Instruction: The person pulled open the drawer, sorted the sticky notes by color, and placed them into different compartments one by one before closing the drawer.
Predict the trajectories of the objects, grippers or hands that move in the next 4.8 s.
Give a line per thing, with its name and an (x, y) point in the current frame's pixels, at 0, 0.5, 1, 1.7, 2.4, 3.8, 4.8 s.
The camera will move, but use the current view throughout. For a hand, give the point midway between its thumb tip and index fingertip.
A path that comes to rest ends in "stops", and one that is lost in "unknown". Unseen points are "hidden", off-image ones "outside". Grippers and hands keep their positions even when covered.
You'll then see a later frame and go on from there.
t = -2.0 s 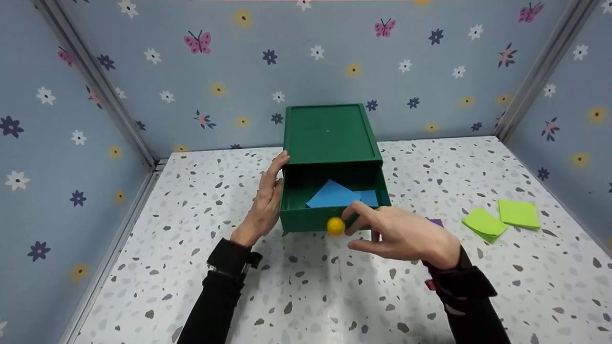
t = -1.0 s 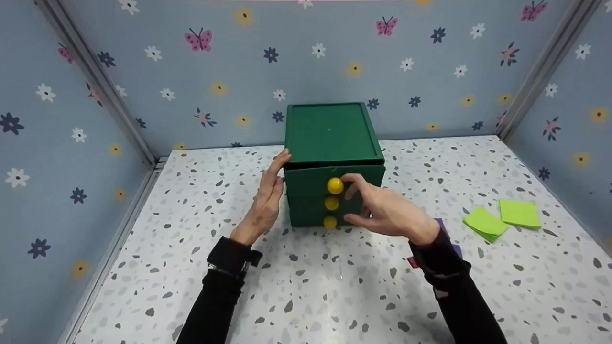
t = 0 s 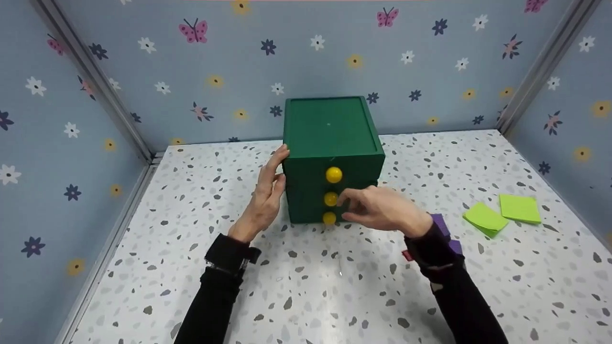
green drawer with yellow knob: (330, 196) (330, 195) (331, 197) (332, 204) (335, 224) stops
right hand: (334, 208) (324, 207) (324, 211) (326, 221) (329, 250) (409, 197) (414, 211)

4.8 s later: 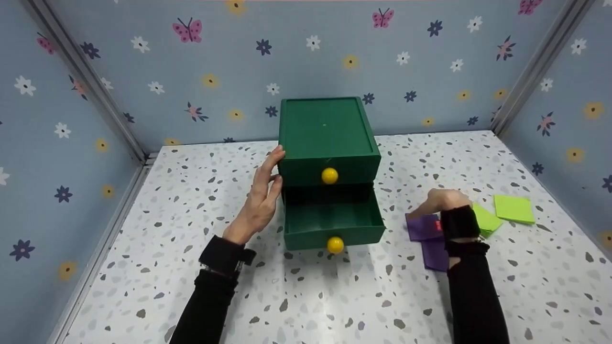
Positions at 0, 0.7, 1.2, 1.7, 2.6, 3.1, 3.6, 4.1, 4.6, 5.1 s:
purple sticky note pad: (424, 226) hidden hidden (421, 229) (422, 226) (420, 216) (402, 202) (382, 205) (361, 208) (345, 210)

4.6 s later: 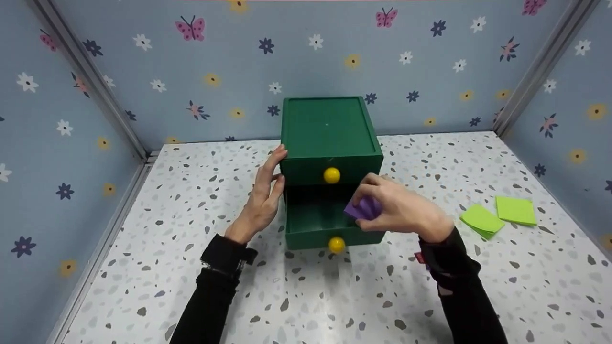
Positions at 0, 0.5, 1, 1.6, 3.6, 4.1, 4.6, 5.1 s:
purple sticky note pad: (363, 208) (347, 210) (341, 211) (337, 216) stops
right hand: (350, 212) (336, 212) stops

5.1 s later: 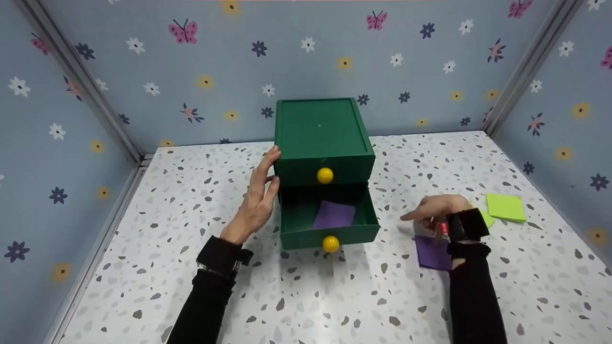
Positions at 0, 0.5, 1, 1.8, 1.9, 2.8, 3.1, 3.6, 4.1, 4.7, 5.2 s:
purple sticky note pad: (433, 253) (428, 234) (408, 211) (406, 216) (405, 216) (408, 175) (390, 179) (357, 191) (341, 203) (327, 215) (326, 214)
right hand: (404, 217) (386, 215) (389, 202) (390, 212) (391, 212) (392, 181) (381, 189) (348, 206) (335, 210) (329, 210) (327, 210)

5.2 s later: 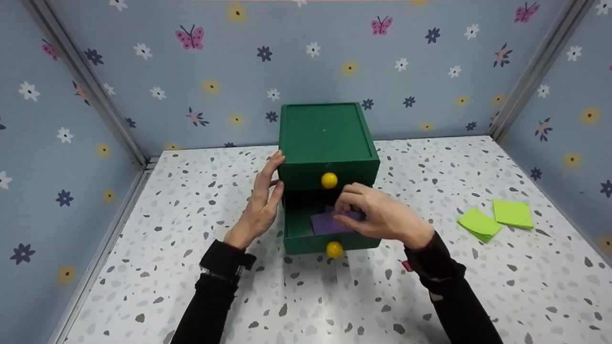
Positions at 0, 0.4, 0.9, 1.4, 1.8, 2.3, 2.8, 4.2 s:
green drawer with yellow knob: (332, 236) (332, 236) (331, 235) (330, 229) (329, 220) (328, 213) (328, 201) (328, 201)
right hand: (331, 215) (332, 231) (332, 234) (332, 233) (330, 230) (327, 225) (329, 218) (318, 240)

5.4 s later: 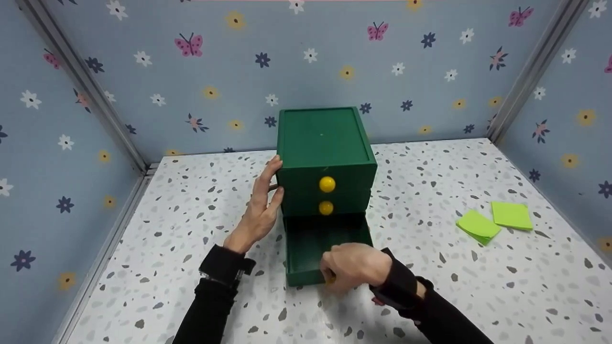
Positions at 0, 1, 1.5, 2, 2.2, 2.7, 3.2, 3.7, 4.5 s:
lime green sticky note pad: (478, 226) (478, 226) (478, 226) (492, 231) (493, 230) (466, 231) (442, 233) (427, 228) (402, 224)
right hand: (327, 279) (404, 202) (405, 212) (432, 218) (435, 225) (440, 228) (429, 228) (417, 218) (389, 218)

